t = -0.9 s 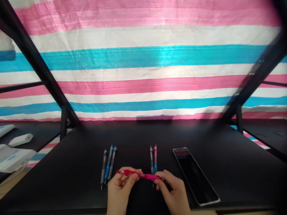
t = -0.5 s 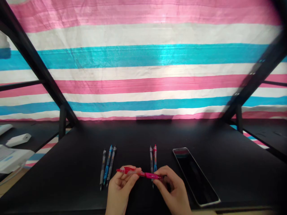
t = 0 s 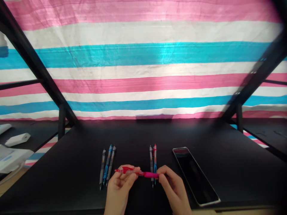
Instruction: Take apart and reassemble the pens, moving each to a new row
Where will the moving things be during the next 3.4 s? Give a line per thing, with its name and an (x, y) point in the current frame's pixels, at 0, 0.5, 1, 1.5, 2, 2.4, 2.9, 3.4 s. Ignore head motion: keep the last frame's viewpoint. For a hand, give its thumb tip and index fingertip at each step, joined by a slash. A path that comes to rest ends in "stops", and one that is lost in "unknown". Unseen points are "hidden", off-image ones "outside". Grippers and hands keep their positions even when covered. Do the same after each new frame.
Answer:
pink pen grip with refill: (150, 175) (150, 175) (149, 175) (158, 172) (159, 174) stops
left hand: (135, 172)/(132, 168) (135, 172)/(132, 168) (134, 172)/(129, 167) (128, 169)/(123, 167) (129, 170)/(124, 170) (129, 170)/(125, 170) (129, 171)/(125, 170) (131, 170)/(128, 174)
right hand: (157, 174)/(156, 181) (157, 173)/(155, 179) (157, 174)/(156, 180) (170, 175)/(171, 176) (172, 175)/(172, 177) (172, 175)/(172, 177) (173, 175)/(173, 178) (170, 177)/(170, 179)

